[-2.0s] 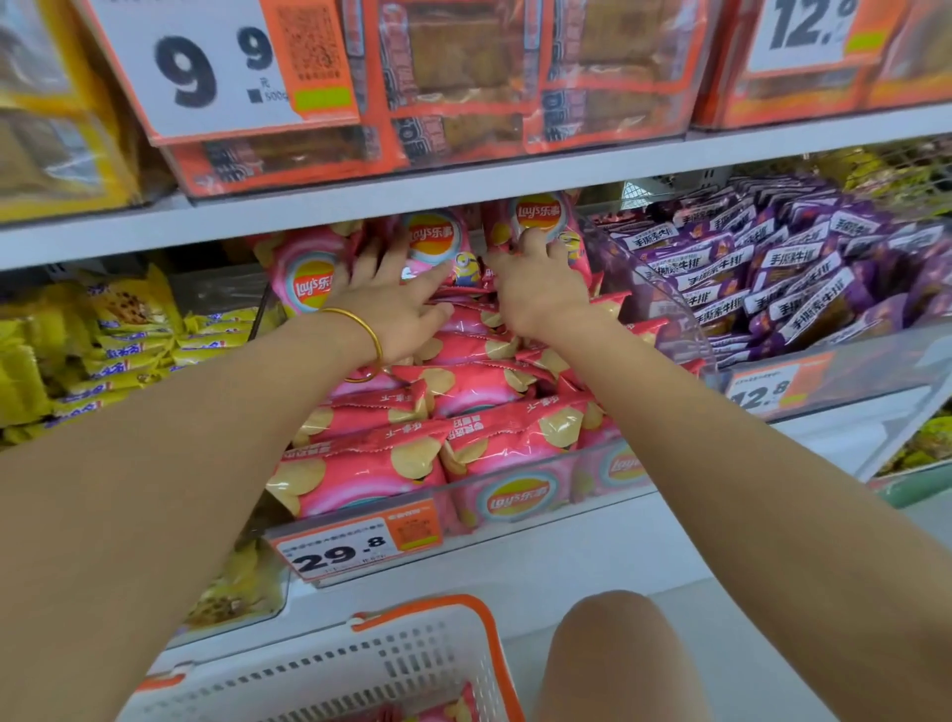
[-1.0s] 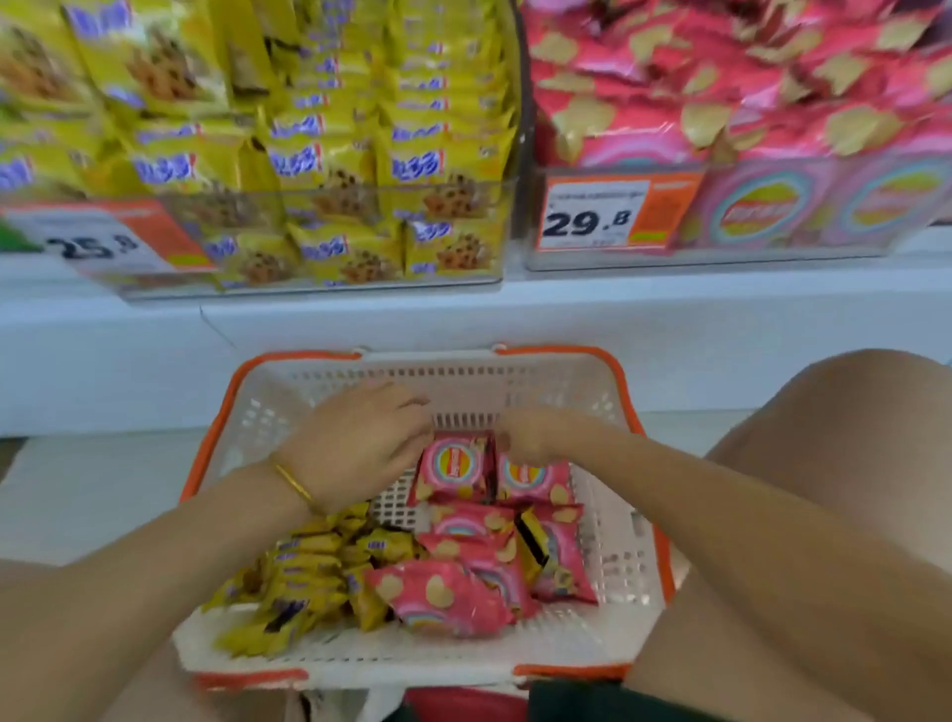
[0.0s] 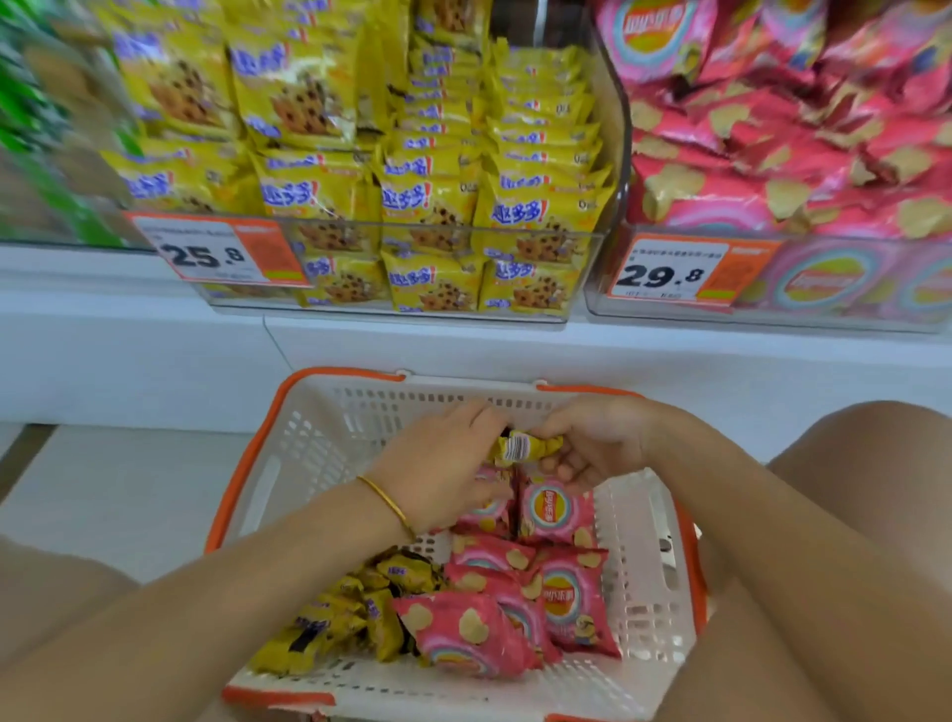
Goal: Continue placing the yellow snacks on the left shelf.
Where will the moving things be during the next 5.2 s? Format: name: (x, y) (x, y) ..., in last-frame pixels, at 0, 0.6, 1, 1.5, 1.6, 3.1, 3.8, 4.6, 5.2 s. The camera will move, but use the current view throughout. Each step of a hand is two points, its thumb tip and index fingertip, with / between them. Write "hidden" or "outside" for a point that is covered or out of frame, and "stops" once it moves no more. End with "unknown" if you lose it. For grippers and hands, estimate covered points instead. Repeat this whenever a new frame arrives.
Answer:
yellow cookie packet: (524, 447) (432, 249) (426, 142) (401, 29) (465, 10) hidden hidden hidden outside
yellow cookie packet: hidden (352, 521) (352, 521) (352, 521) (352, 521) hidden (340, 522) (344, 505) (482, 151)
left hand: (522, 484)/(515, 414) (432, 224)/(412, 177) (400, 127)/(399, 83) (388, 97)/(377, 68) (370, 75)/(348, 13) (402, 450)/(408, 436) (330, 487)/(334, 469) (312, 462)/(318, 433) (417, 133)/(392, 63)
right hand: (526, 435)/(530, 457) (457, 262)/(455, 239) (428, 151)/(432, 133) (419, 50)/(457, 30) outside (502, 440)/(487, 454) (347, 541)/(344, 499) (377, 483)/(369, 495) (467, 183)/(515, 113)

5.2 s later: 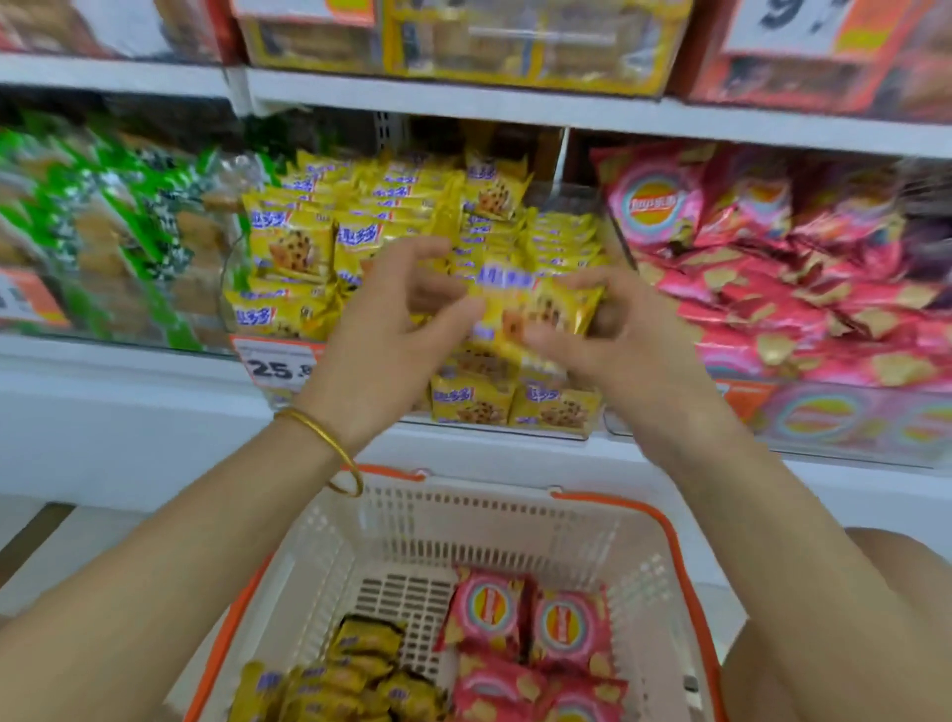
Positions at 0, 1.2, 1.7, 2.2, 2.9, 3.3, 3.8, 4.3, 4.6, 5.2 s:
yellow cookie packet: (530, 314) (485, 199) (485, 199) (485, 199) (485, 199) hidden hidden hidden hidden hidden
yellow cookie packet: (366, 639) (366, 639) (366, 639) (344, 632) (543, 277) (499, 202) (491, 204) stops
yellow cookie packet: hidden hidden hidden hidden (369, 600) (369, 600) (369, 600) (369, 600) (361, 592) (363, 549)
left hand: (480, 298)/(464, 249) (401, 405)/(409, 390) (309, 578)/(305, 574) (336, 555)/(349, 529) (455, 247)/(455, 217) (443, 298)/(434, 274) (423, 313)/(427, 292) (348, 569)/(342, 568) (313, 569)/(303, 572) (358, 536)/(369, 503)
right hand: (516, 335)/(555, 288) (490, 329)/(470, 316) (336, 678)/(342, 642) (386, 626)/(376, 632) (554, 278)/(575, 258) (500, 191)/(514, 166) (519, 204)/(538, 153) (454, 570)/(439, 564) (419, 650)/(367, 637) (393, 571)/(395, 544)

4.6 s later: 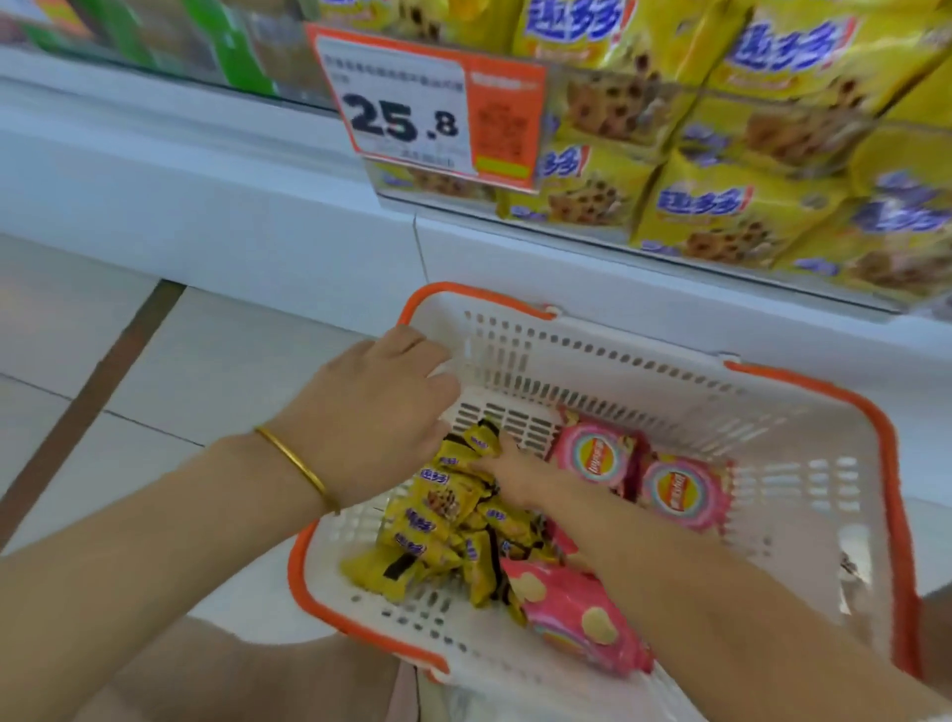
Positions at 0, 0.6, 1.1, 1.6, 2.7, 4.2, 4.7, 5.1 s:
yellow cookie packet: (478, 441) (528, 439) hidden outside hidden hidden hidden hidden
yellow cookie packet: (458, 460) (458, 460) (458, 460) (458, 460) (458, 457) outside outside outside
left hand: (436, 424)/(419, 418) (487, 389)/(497, 347) (940, 100)/outside outside (427, 432)/(411, 424) outside (732, 7)/outside (714, 37)/outside
right hand: (517, 484)/(465, 461) (515, 425)/(518, 395) outside outside (500, 471)/(461, 447) outside outside outside

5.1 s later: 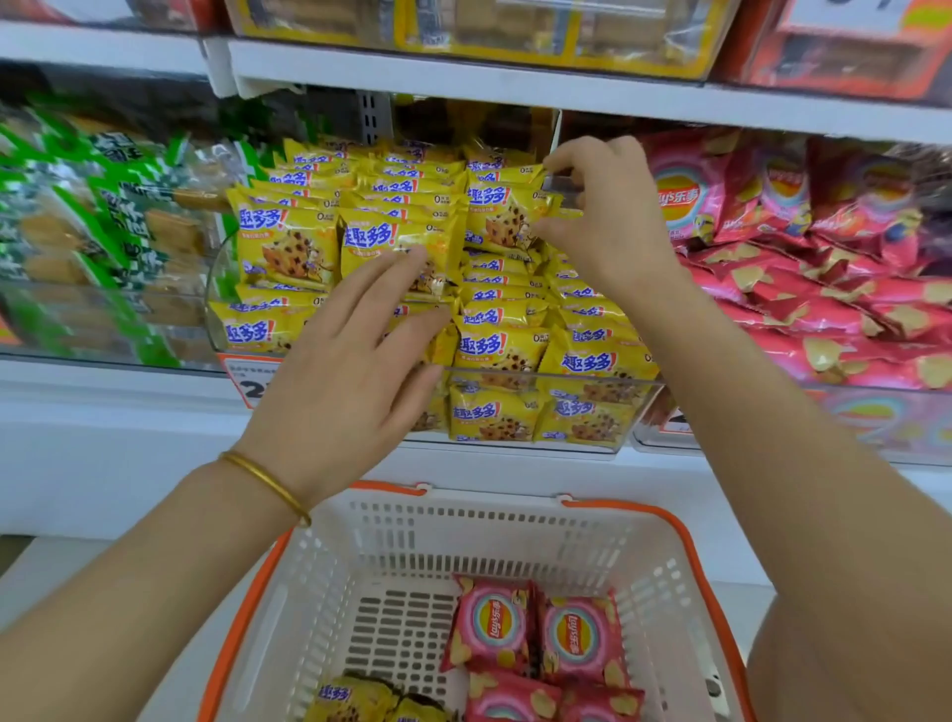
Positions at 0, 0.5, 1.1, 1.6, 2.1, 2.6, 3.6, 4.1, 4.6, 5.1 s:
yellow cookie packet: (353, 701) (353, 701) (348, 683) (465, 516) (523, 230) (502, 237) hidden hidden (508, 249) hidden
yellow cookie packet: hidden hidden hidden (360, 700) (360, 700) (360, 700) (344, 686) (358, 663) (465, 553) (545, 247)
left hand: (436, 354)/(435, 316) (329, 647)/(324, 624) (313, 630)/(323, 589) (475, 492)/(456, 451) (458, 325)/(447, 283) (452, 332)/(442, 297) (314, 597)/(314, 574) (326, 575)/(329, 554) (462, 531)/(462, 489) (463, 347)/(462, 299)
right hand: (530, 222)/(541, 160) (418, 647)/(402, 633) (344, 690)/(352, 680) (474, 526)/(479, 488) (523, 235)/(545, 193) (518, 241)/(533, 178) (374, 703)/(324, 686) (358, 685)/(348, 639) (459, 560)/(464, 511) (534, 245)/(556, 200)

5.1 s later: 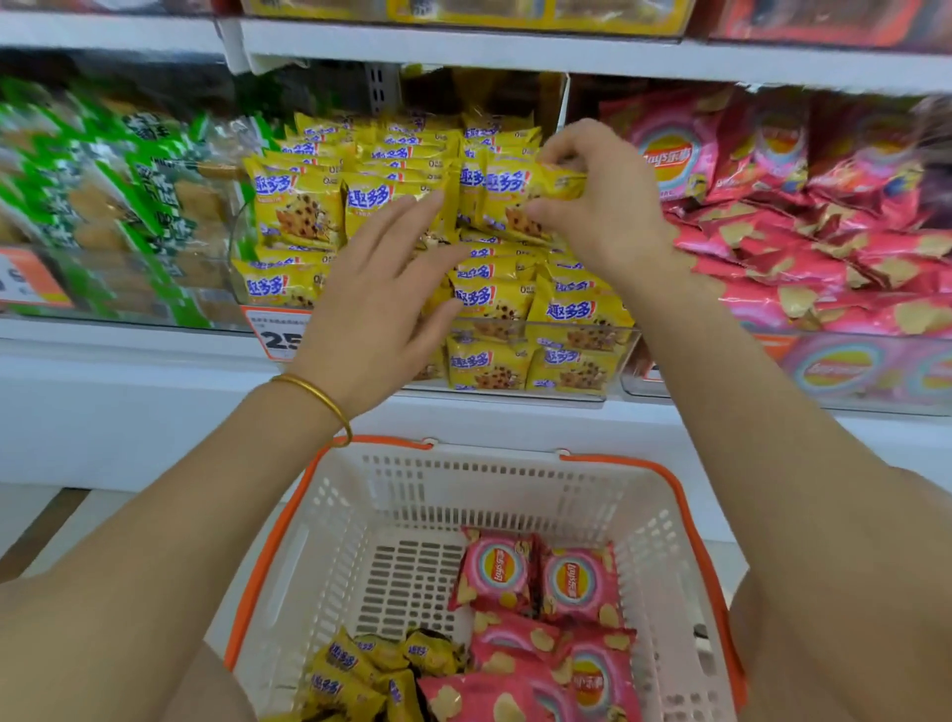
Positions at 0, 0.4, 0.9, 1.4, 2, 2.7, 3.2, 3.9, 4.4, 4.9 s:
yellow cookie packet: (528, 201) (499, 207) (497, 213) (497, 213) (497, 213) (497, 213) hidden hidden hidden hidden
yellow cookie packet: (431, 652) (431, 652) (431, 652) (431, 652) (407, 643) (466, 480) (508, 202) (493, 214) stops
left hand: (454, 294)/(455, 252) (452, 289)/(450, 255) (406, 430)/(419, 407) (343, 565)/(342, 560) (372, 542)/(382, 519) (475, 468)/(453, 446) (449, 278)/(442, 243) (452, 298)/(445, 257) (372, 502)/(377, 481) (335, 554)/(334, 554)
right hand: (520, 201)/(540, 158) (499, 225)/(504, 175) (461, 428)/(445, 416) (428, 671)/(400, 668) (424, 676)/(412, 651) (460, 498)/(475, 449) (502, 208)/(515, 159) (519, 213)/(512, 147) (424, 518)/(407, 504) (407, 698)/(408, 659)

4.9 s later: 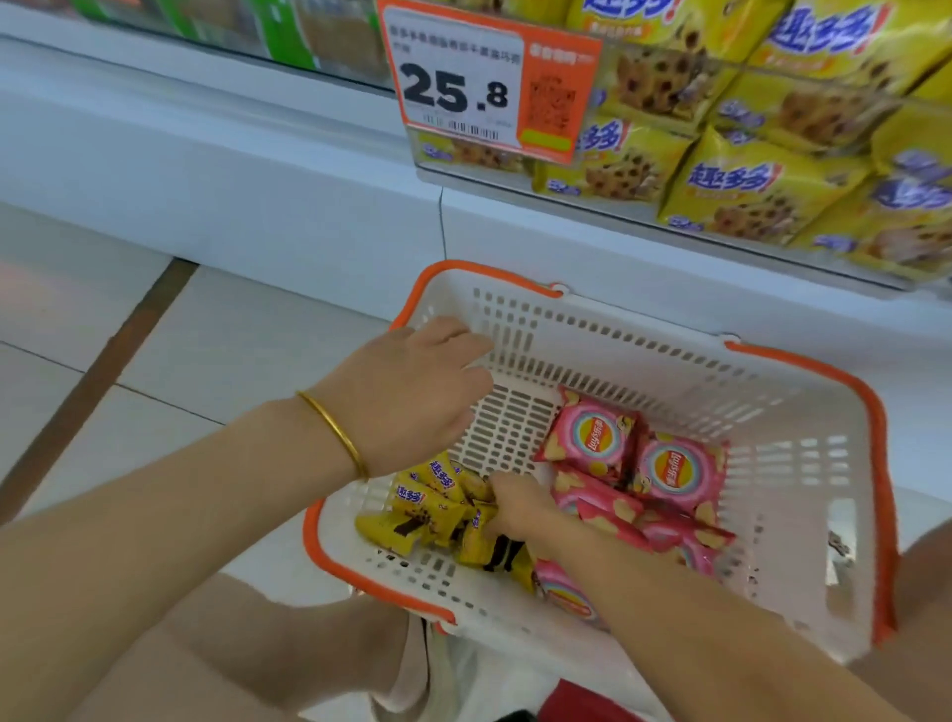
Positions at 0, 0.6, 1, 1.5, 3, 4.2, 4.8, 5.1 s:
yellow cookie packet: (480, 533) (601, 399) (666, 397) (951, 356) outside stops
yellow cookie packet: hidden (509, 545) (509, 545) (509, 545) hidden (532, 462) hidden hidden
left hand: (461, 409)/(451, 402) (567, 345)/(555, 364) (675, 341)/(653, 281) (818, 337)/(857, 243) outside (518, 365)/(514, 344) outside outside
right hand: (486, 527)/(490, 495) (606, 405)/(625, 386) (678, 369)/(682, 307) (902, 333)/outside outside (538, 467)/(550, 455) outside outside

